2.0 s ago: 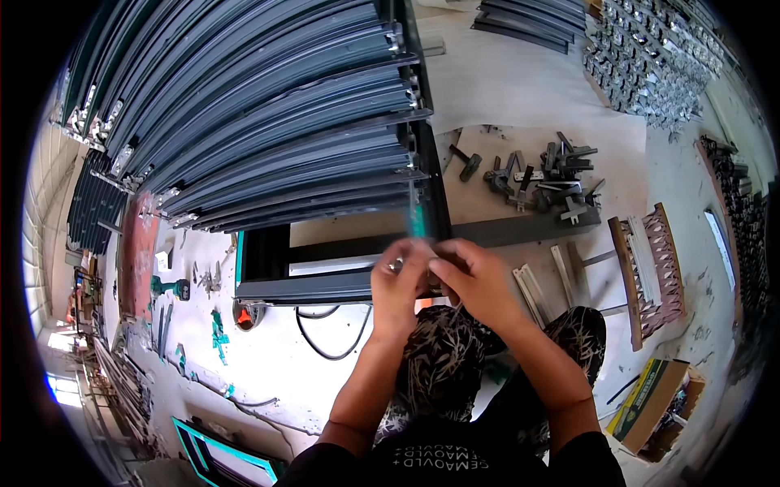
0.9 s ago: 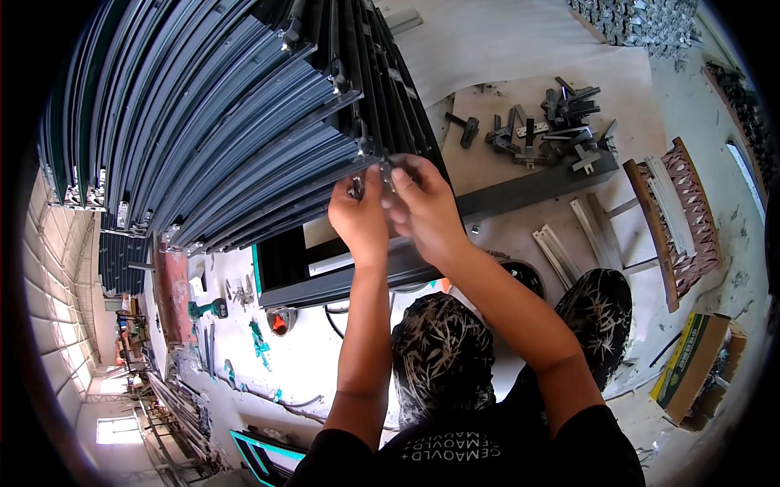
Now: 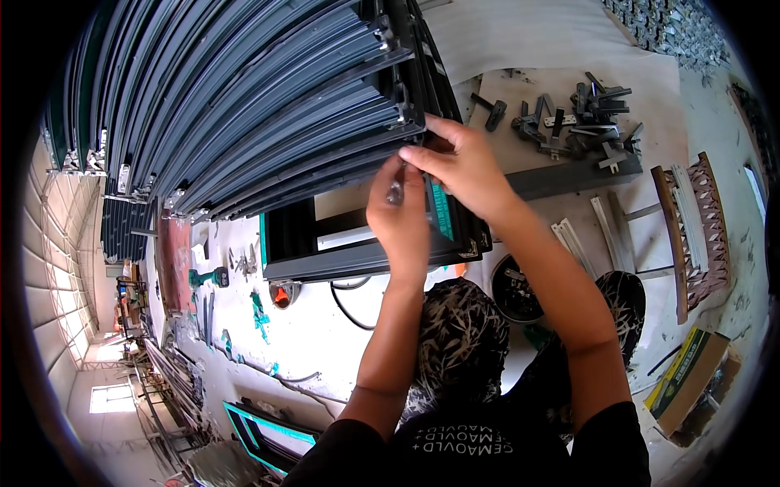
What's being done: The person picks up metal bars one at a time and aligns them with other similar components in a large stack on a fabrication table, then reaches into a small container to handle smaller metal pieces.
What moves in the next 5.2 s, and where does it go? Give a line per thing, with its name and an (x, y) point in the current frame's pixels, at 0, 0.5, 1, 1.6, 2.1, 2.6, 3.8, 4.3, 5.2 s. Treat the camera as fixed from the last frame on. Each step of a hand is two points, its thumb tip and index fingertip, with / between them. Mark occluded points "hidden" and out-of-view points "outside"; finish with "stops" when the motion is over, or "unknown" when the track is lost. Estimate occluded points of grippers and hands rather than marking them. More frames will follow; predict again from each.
small metal fittings: (395, 194) (391, 196) (444, 189) (416, 206) (402, 195) (402, 181) (437, 197) hidden hidden
left hand: (410, 169)/(407, 160) (413, 174)/(410, 167) (429, 179)/(450, 172) (409, 199)/(428, 196) (420, 178)/(412, 161) (419, 164)/(411, 147) (422, 181)/(453, 171) (417, 178)/(416, 166) (403, 168)/(411, 155)
right hand: (412, 149)/(418, 119) (414, 141)/(416, 129) (456, 207)/(461, 183) (430, 214)/(420, 208) (433, 167)/(430, 153) (426, 157)/(426, 141) (443, 208)/(448, 191) (435, 175)/(443, 168) (430, 174)/(428, 165)

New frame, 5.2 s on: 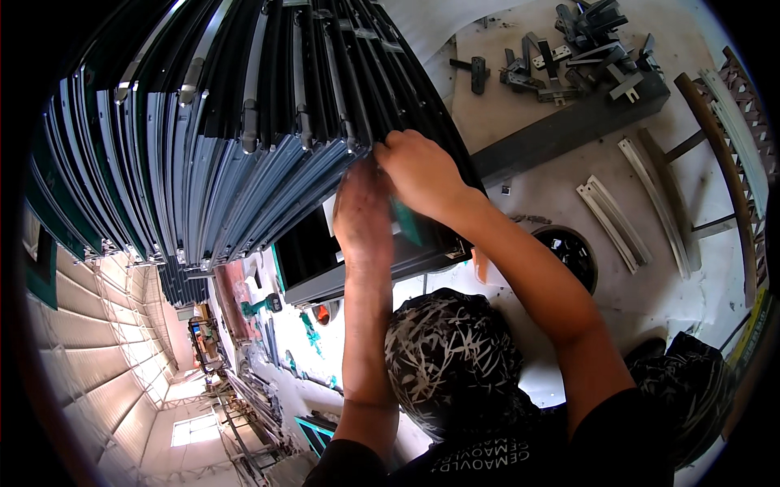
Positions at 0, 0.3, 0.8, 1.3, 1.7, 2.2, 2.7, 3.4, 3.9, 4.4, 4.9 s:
bunch of silver metal bars: (615, 223) (615, 223) (615, 223) (605, 209) (615, 198) (464, 237) (429, 240) (401, 274) (378, 283) (383, 261) (341, 258)
silver metal bar: hidden hidden hidden hidden hidden hidden hidden (453, 236) (427, 246) (398, 221) (396, 193)
left hand: (348, 175)/(365, 155) (348, 178)/(362, 161) (345, 181)/(358, 164) (514, 228)/(529, 230) (545, 228)/(556, 232) (459, 192)/(483, 196) (416, 202)/(460, 197) (418, 221)/(442, 219) (371, 238)/(401, 223) (361, 225)/(379, 212) (350, 218)/(355, 211)
right hand: (392, 169)/(388, 160) (388, 159)/(382, 143) (381, 154)/(378, 132) (608, 224)/(617, 209) (612, 216)/(621, 211) (483, 240)/(493, 220) (478, 239)/(489, 223) (465, 234)/(462, 234) (456, 252)/(445, 243) (442, 264)/(429, 221) (429, 233)/(426, 198)

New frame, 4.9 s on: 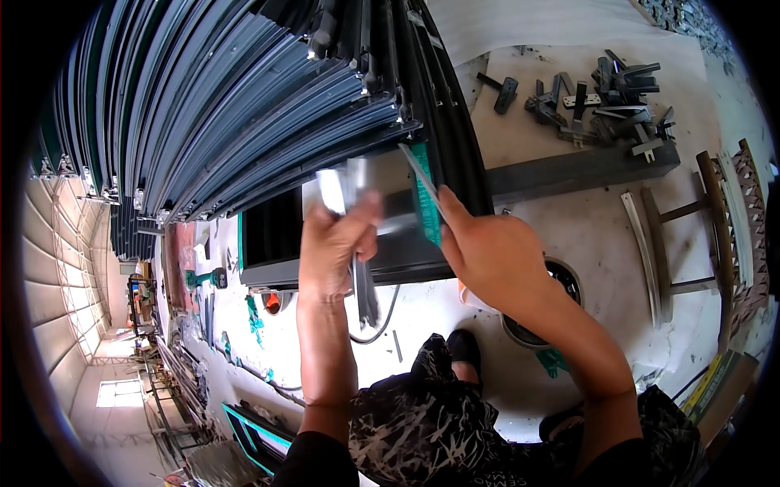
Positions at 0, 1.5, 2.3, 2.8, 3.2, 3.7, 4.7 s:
bunch of silver metal bars: (356, 243) (369, 206) (370, 210) (385, 171) (381, 169) (374, 166) (357, 216)
silver metal bar: (424, 185) (415, 184) (411, 193) (407, 211) (406, 207) (402, 200) (395, 195)
left hand: (370, 199)/(372, 193) (400, 186)/(397, 164) (403, 181)/(396, 159) (406, 176)/(388, 160) (399, 178)/(378, 154) (391, 177)/(362, 141) (394, 183)/(386, 188)
right hand: (451, 238)/(455, 199) (431, 278)/(429, 224) (427, 292)/(419, 254) (414, 300)/(413, 265) (424, 299)/(417, 263) (417, 296)/(413, 264) (403, 304)/(403, 266)

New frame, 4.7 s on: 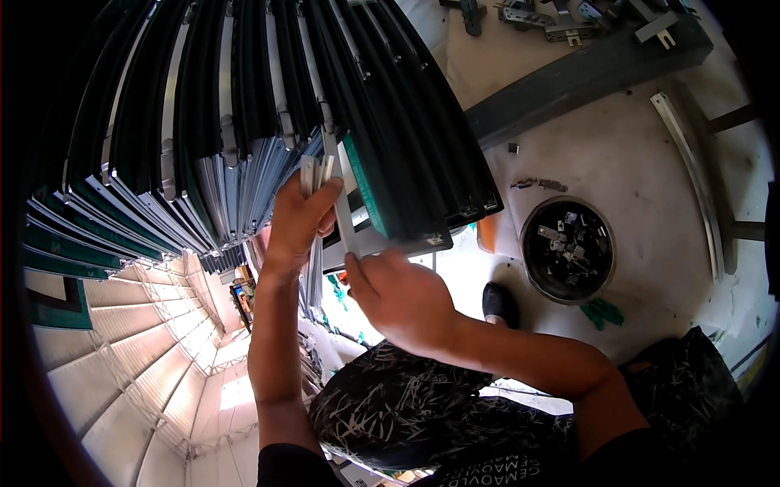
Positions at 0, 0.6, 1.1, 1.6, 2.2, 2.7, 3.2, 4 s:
bunch of silver metal bars: (314, 225) (308, 262) (349, 301) (347, 250) (362, 264) (335, 262) (295, 196) (296, 184)
silver metal bar: (340, 195) (347, 173) (340, 144) hidden hidden hidden hidden hidden
silver metal bar: hidden hidden hidden (357, 259) (352, 225) (358, 219) (335, 212) (336, 208)
left hand: (339, 182)/(336, 188) (314, 208)/(314, 227) (319, 245)/(331, 254) (315, 214)/(333, 210) (298, 221)/(332, 204) (291, 212)/(316, 204) (304, 172)/(307, 157) (308, 164)/(313, 149)
right hand: (373, 289)/(360, 259) (378, 248)/(364, 227) (356, 174)/(352, 148) (375, 295)/(394, 275) (406, 241)/(412, 231) (377, 246)/(379, 248) (354, 217)/(346, 246) (346, 215)/(335, 240)

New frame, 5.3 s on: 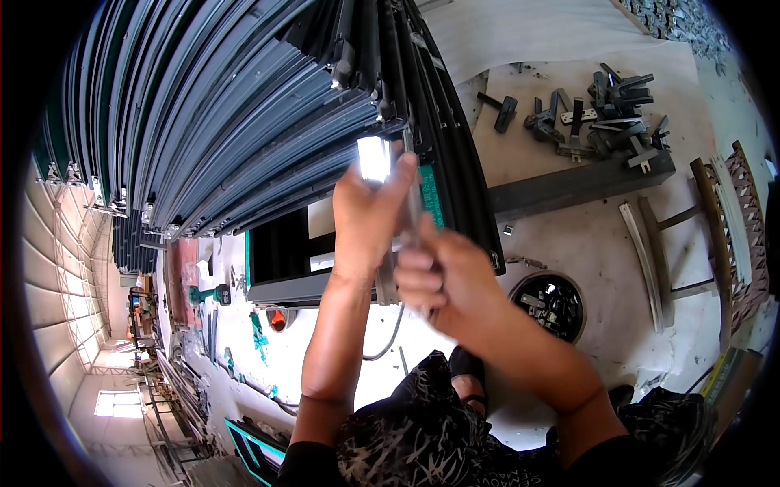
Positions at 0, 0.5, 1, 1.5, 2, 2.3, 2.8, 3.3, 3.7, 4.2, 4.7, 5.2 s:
bunch of silver metal bars: (377, 173) (340, 280) (390, 299) (399, 276) (359, 282) (344, 215) (342, 188) (344, 190) (332, 180) (324, 171) (330, 170) (309, 249)
silver metal bar: hidden hidden hidden (409, 270) (406, 232) (422, 232) (393, 231) (396, 220) (393, 223) (372, 216) (389, 225) (382, 214)
left hand: (408, 158)/(402, 153) (324, 222)/(333, 212) (339, 225)/(370, 231) (364, 233)/(403, 224) (360, 253)/(372, 248) (369, 201)/(367, 180) (374, 172)/(376, 159) (382, 180)/(385, 169) (371, 169)/(378, 156) (359, 166)/(365, 155) (357, 163)/(383, 164) (328, 231)/(351, 229)
right hand: (426, 213)/(413, 234) (405, 280)/(436, 200) (417, 171)/(437, 147) (438, 286)/(442, 285) (475, 275)/(466, 256) (467, 251)/(443, 284) (422, 259)/(387, 287) (431, 272)/(393, 296) (423, 264)/(383, 292) (387, 268)/(347, 289) (401, 227)/(357, 254) (401, 249)/(357, 290)

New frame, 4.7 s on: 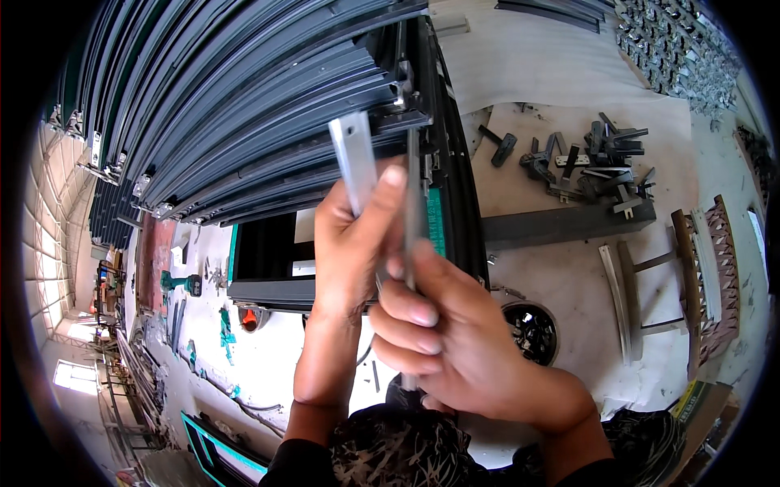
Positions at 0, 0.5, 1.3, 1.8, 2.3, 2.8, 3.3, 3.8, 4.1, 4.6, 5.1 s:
bunch of silver metal bars: (358, 177) (318, 250) (371, 254) (343, 283) (355, 190) (340, 166) (345, 178) (352, 187) (345, 190) (381, 110) (356, 118)
silver metal bar: hidden hidden hidden (418, 216) (410, 239) (383, 259) (403, 273) (413, 290) (380, 258) (505, 224) (411, 270)
left hand: (390, 174)/(406, 180) (341, 235)/(361, 236) (348, 253)/(383, 242) (323, 254)/(350, 244) (389, 177)/(384, 151) (377, 169)/(384, 156) (393, 175)/(391, 158) (399, 185)/(403, 184) (389, 200)/(383, 174) (400, 118)/(363, 141) (376, 115)/(357, 132)
right hand: (428, 240)/(391, 259) (424, 261)/(380, 294) (425, 310)/(433, 292) (464, 277)/(457, 270) (438, 253)/(395, 285) (411, 268)/(361, 296) (430, 265)/(381, 292) (436, 264)/(398, 302) (406, 279)/(372, 314) (509, 269)/(466, 299) (431, 307)/(403, 340)

